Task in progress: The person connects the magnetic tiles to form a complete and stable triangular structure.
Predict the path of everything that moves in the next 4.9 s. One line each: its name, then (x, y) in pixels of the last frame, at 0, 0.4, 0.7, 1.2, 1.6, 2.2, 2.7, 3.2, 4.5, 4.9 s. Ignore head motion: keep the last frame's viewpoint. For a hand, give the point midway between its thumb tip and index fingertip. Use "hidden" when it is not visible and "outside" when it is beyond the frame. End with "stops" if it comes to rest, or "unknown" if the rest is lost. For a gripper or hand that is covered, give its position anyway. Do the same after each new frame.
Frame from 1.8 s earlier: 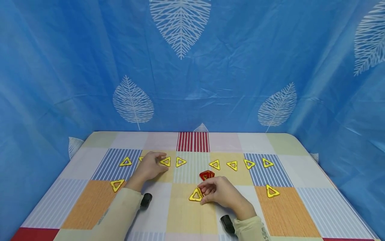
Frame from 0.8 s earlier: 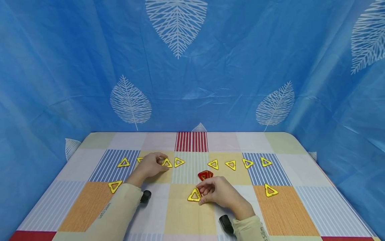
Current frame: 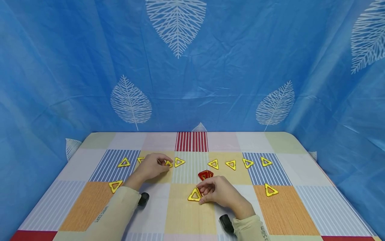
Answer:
yellow and red triangular magnetic tile: (168, 163) (172, 169) (175, 174) (187, 186) (191, 190) (193, 191) (192, 192) (192, 192) (193, 197) (193, 198)
left hand: (172, 167) (176, 173) (180, 178) (191, 191) (194, 194) (195, 193) (196, 195) (196, 195) (196, 198) (197, 199)

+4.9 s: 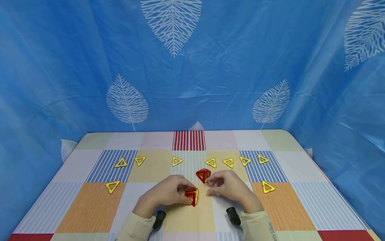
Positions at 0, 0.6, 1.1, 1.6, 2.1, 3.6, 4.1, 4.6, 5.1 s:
yellow and red triangular magnetic tile: (194, 198) (193, 197) (193, 197) (194, 197) (194, 197) (193, 197) (194, 197) (193, 197) (192, 190)
yellow and red triangular magnetic tile: (193, 192) (192, 192) (193, 192) (193, 191) (193, 191) (193, 191) (193, 191) (192, 191) (191, 184)
yellow and red triangular magnetic tile: (191, 197) (191, 196) (191, 196) (192, 196) (192, 196) (191, 195) (191, 195) (191, 195) (190, 188)
yellow and red triangular magnetic tile: (244, 161) (244, 161) (244, 161) (244, 161) (245, 161) (211, 190) (199, 193) (197, 194) (196, 187)
left hand: (195, 198) (195, 197) (195, 197) (195, 196) (195, 197) (195, 196) (194, 196) (195, 196) (193, 189)
right hand: (208, 189) (227, 178) (248, 165) (249, 162) (249, 163) (213, 192) (201, 197) (196, 198) (195, 189)

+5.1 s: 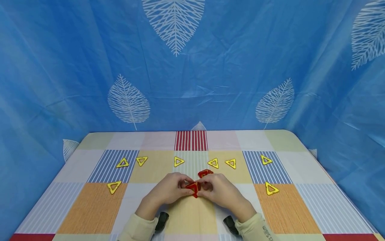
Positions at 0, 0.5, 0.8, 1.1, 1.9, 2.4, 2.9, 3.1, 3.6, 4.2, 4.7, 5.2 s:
yellow and red triangular magnetic tile: (194, 191) (195, 188) (195, 188) (195, 189) (195, 187) (197, 186) stops
yellow and red triangular magnetic tile: (193, 185) (194, 183) (194, 183) (194, 183) (194, 182) (195, 180) stops
yellow and red triangular magnetic tile: (192, 189) (193, 187) (193, 187) (193, 187) (193, 186) (195, 184) (197, 182) stops
yellow and red triangular magnetic tile: (198, 188) (199, 186) (199, 187) (199, 187) (200, 185) (201, 184) stops
yellow and red triangular magnetic tile: (178, 161) (178, 161) (178, 161) (178, 161) (178, 161) (179, 169) (184, 194) (191, 204) (196, 207) stops
left hand: (195, 190) (193, 188) (192, 189) (193, 187) (179, 162) (178, 172) (185, 196) (191, 205) (196, 208) stops
right hand: (197, 190) (197, 188) (197, 188) (195, 188) (196, 186) (198, 185) (201, 183) (201, 183) (202, 183) (204, 184) (228, 173) (236, 162)

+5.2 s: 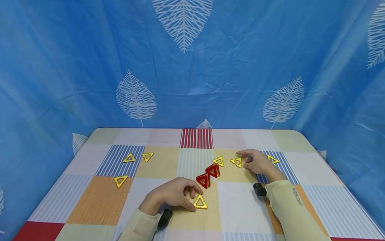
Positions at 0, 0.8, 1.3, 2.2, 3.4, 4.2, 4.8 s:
yellow and red triangular magnetic tile: (237, 162) (237, 162) (233, 165) (213, 199) (207, 201) stops
left hand: (201, 204) (201, 204) (201, 204) (204, 203) (193, 198) (119, 178) (121, 181)
right hand: (242, 161) (241, 163) (236, 165) (215, 198) (205, 205) stops

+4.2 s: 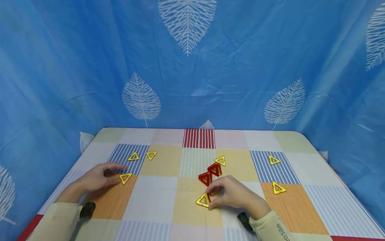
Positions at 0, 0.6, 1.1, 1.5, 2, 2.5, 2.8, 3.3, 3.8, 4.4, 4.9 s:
yellow and red triangular magnetic tile: (125, 178) (126, 177) (127, 172) (132, 171) (145, 176) (173, 184) (191, 189) (202, 195) stops
left hand: (124, 175) (126, 179) (128, 173) (134, 170) (148, 177) (175, 185) (193, 191) (203, 195) (205, 197) (206, 197) (206, 201)

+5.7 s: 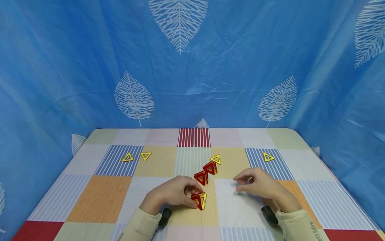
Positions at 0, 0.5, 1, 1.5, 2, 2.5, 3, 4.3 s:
yellow and red triangular magnetic tile: (273, 185) (273, 185) (272, 185) (267, 179) (246, 185) (219, 195) (207, 197) (207, 195)
right hand: (237, 186) (279, 187) (278, 187) (270, 179) (250, 182) (221, 195) (209, 198) (202, 200)

